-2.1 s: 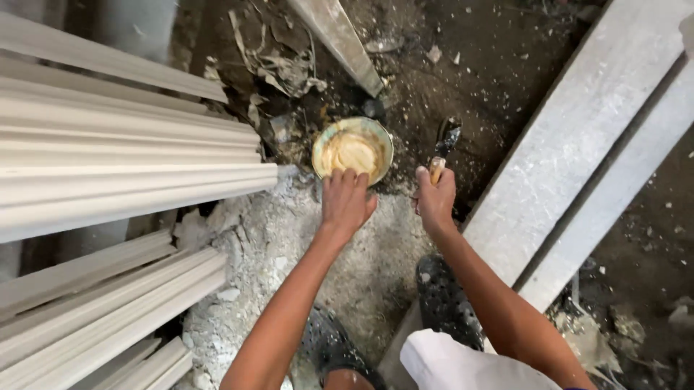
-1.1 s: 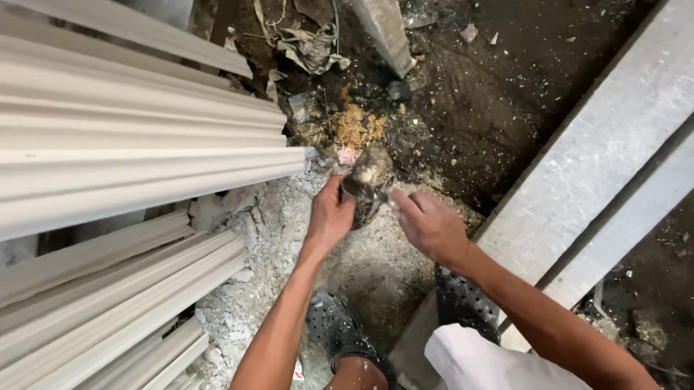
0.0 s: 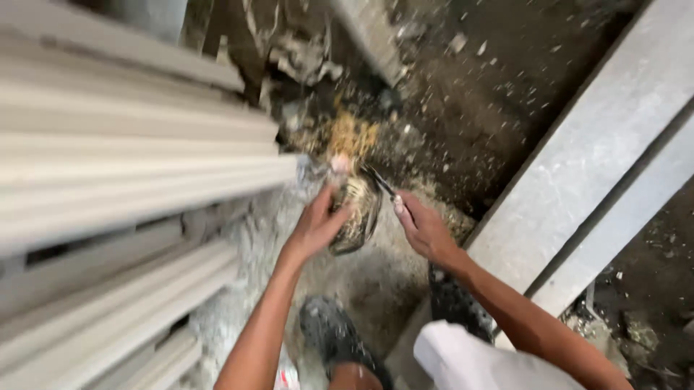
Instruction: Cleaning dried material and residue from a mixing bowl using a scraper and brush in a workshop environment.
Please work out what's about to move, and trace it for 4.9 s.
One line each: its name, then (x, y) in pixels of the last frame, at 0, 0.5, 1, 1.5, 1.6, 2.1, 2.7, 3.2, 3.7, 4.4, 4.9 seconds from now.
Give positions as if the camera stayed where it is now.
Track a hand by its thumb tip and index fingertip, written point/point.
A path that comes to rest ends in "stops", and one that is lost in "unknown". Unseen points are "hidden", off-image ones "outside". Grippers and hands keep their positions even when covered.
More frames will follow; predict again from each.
residue-caked mixing bowl: (356, 211) (365, 199) (366, 201) (375, 194) (391, 201) (377, 211) (365, 209) (360, 212) (360, 209) (354, 214) (363, 220)
wooden-handled metal scraper: (390, 192) (398, 180) (388, 199) (433, 163) (447, 162) (425, 161) (385, 205) (399, 196) (394, 193) (396, 193) (399, 201)
left hand: (350, 203)/(345, 192) (363, 209)/(346, 196) (363, 213)/(361, 206) (354, 222)/(359, 218) (354, 230)/(360, 226) (364, 221)/(361, 227) (350, 215)/(345, 202) (349, 216)/(345, 201) (350, 222)/(342, 199) (334, 219)/(335, 203) (364, 225)/(362, 217)
right hand: (400, 208)/(399, 193) (404, 196)/(398, 177) (399, 218)/(394, 199) (434, 179)/(428, 171) (439, 174)/(434, 174) (417, 184)/(416, 173) (405, 221)/(399, 200) (414, 215)/(407, 191) (401, 218)/(394, 202) (396, 205)/(399, 190) (412, 223)/(404, 206)

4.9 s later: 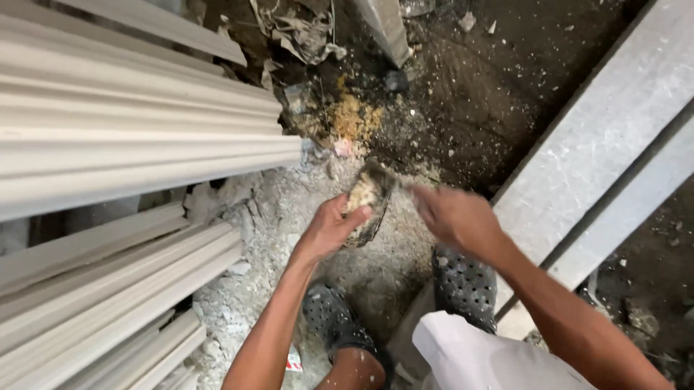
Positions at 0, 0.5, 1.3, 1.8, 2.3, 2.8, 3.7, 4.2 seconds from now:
wooden-handled metal scraper: (403, 185) (385, 197) (379, 191) (376, 194) (399, 182) (397, 194) (389, 202) (382, 201)
left hand: (368, 209)/(366, 201) (360, 208)/(358, 201) (358, 210)/(354, 199) (359, 217)/(357, 208) (352, 223)/(347, 210) (356, 210)/(356, 203) (354, 224)/(353, 217) (360, 223)/(356, 220)
right hand: (417, 207)/(408, 191) (407, 204)/(394, 187) (390, 203)/(382, 188) (390, 208)/(375, 188) (410, 194)/(405, 183) (398, 211)/(392, 199) (395, 215)/(382, 200) (401, 205)/(391, 190)

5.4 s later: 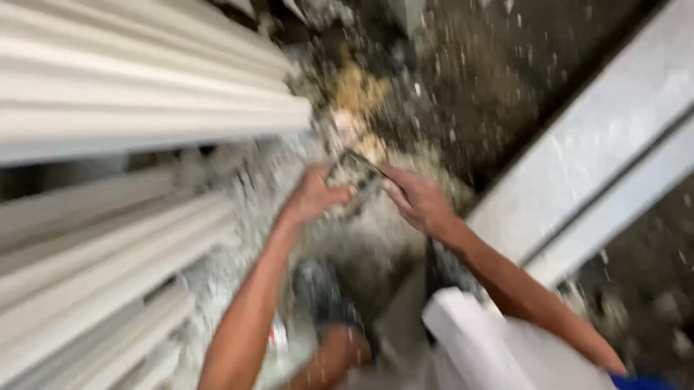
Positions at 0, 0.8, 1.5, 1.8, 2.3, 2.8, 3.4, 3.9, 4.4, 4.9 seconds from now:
residue-caked mixing bowl: (357, 175) (365, 162) (373, 182) (368, 155) (361, 151) (363, 158) (360, 164) (347, 174) (353, 168) (348, 178)
wooden-handled metal scraper: (377, 170) (366, 152) (393, 160) (381, 168) (376, 152) (400, 150) (397, 148) (362, 179) (381, 149) (380, 157)
left hand: (353, 197)/(347, 183) (353, 198)/(346, 180) (378, 176)/(382, 175) (353, 174)/(359, 168) (351, 170)/(350, 170) (349, 174)/(346, 173) (340, 176)/(343, 167) (356, 181)/(353, 170) (352, 186)/(344, 176) (342, 195)/(339, 186)
right hand: (391, 189)/(389, 179) (392, 140)/(381, 135) (403, 171)/(396, 158) (396, 177)/(392, 164) (399, 162)/(393, 153) (398, 163)/(395, 150) (397, 157)/(393, 162) (383, 183)/(377, 171) (388, 163)/(385, 158) (385, 175)/(383, 165)

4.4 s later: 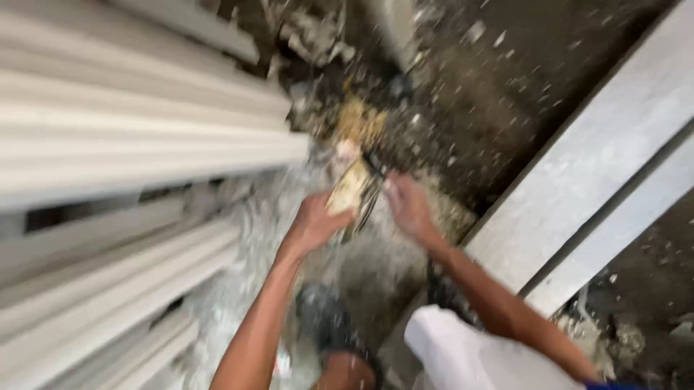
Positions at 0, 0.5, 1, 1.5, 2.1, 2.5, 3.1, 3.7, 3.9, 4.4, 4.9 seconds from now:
residue-caked mixing bowl: (354, 196) (349, 206) (358, 208) (357, 208) (356, 213) (346, 204) (353, 198) (358, 189) (357, 195) (350, 200) (350, 195)
wooden-handled metal scraper: (382, 177) (380, 185) (403, 178) (405, 185) (406, 197) (428, 106) (418, 123) (442, 134) (418, 179) (411, 170) (422, 185)
left hand: (354, 214)/(346, 203) (344, 222)/(342, 214) (344, 233)/(345, 216) (340, 230)/(344, 212) (330, 230)/(335, 213) (337, 219)/(338, 202) (344, 216)/(343, 202) (343, 208)/(343, 196) (345, 210)/(344, 191) (322, 217)/(326, 201) (320, 212)/(329, 189)
right hand: (388, 190)/(385, 184) (386, 202)/(384, 191) (408, 187)/(402, 178) (413, 190)/(409, 187) (424, 184)/(420, 185) (432, 110)/(425, 99) (427, 131)/(427, 133) (442, 155)/(433, 136) (435, 182)/(433, 175) (416, 185)/(416, 169) (427, 205)/(431, 192)

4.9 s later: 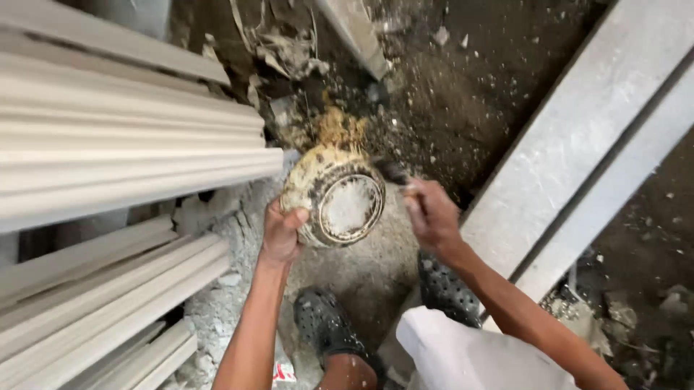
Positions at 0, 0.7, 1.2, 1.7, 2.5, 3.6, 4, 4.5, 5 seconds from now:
residue-caked mixing bowl: (334, 197) (334, 191) (374, 183) (380, 173) (354, 179) (351, 169) (344, 171) (347, 168) (334, 163)
wooden-handled metal scraper: (404, 182) (436, 174) (445, 171) (448, 145) (367, 162) (371, 173) (382, 183) (392, 200) (381, 72)
left hand: (306, 215)/(314, 193) (351, 227)/(349, 227) (368, 234)/(372, 226) (365, 226)/(319, 182) (314, 179)/(310, 157) (324, 183)/(316, 156) (314, 176)/(310, 151) (329, 178)/(324, 152) (304, 175)/(291, 151)
right hand: (410, 201)/(413, 188) (432, 181)/(433, 170) (429, 184)/(441, 177) (427, 181)/(439, 153) (395, 189)/(368, 169) (388, 202)/(378, 190) (416, 200)/(383, 187) (408, 205)/(391, 185) (389, 99)/(382, 82)

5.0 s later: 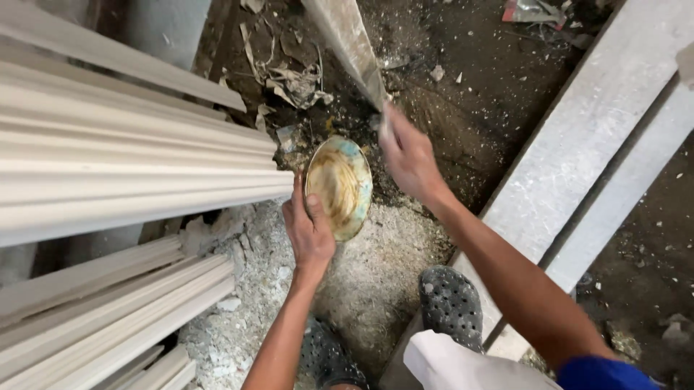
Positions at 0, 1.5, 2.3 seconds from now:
residue-caked mixing bowl: (338, 188) (354, 202) (377, 184)
wooden-handled metal scraper: (384, 106) (374, 101) (438, 158)
left hand: (310, 199)/(297, 176) (319, 201)/(313, 184) (340, 165)/(339, 159)
right hand: (391, 130)/(385, 115) (376, 124)/(379, 82) (427, 174)/(450, 130)

